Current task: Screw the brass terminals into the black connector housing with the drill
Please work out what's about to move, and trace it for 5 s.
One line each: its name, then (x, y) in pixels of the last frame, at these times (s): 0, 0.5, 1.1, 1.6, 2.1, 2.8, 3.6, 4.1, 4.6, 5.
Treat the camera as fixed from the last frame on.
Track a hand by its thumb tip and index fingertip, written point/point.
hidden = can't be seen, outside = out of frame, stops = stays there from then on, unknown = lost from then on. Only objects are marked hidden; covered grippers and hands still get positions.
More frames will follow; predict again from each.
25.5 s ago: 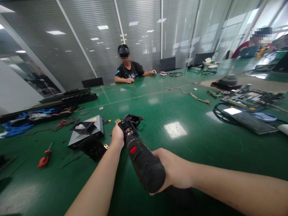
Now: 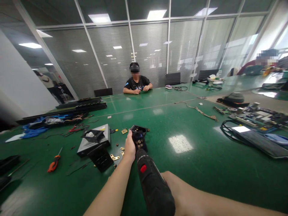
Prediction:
right hand: outside/(159, 205) outside/(157, 208) outside/(151, 210) outside/(154, 210) outside/(161, 208) outside/(159, 205) outside/(156, 205) outside/(157, 206) outside/(157, 206) outside/(159, 205)

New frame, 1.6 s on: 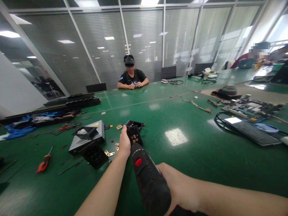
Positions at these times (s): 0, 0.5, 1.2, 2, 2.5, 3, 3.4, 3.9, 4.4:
black cordless drill: (149, 177) (151, 173) (150, 172) (149, 174) (149, 174) (149, 174) (151, 172) (153, 170) (151, 173)
right hand: outside/(148, 203) outside/(155, 201) outside/(153, 198) outside/(151, 198) outside/(151, 199) outside/(151, 200) outside/(153, 198) outside/(155, 196) outside/(152, 200)

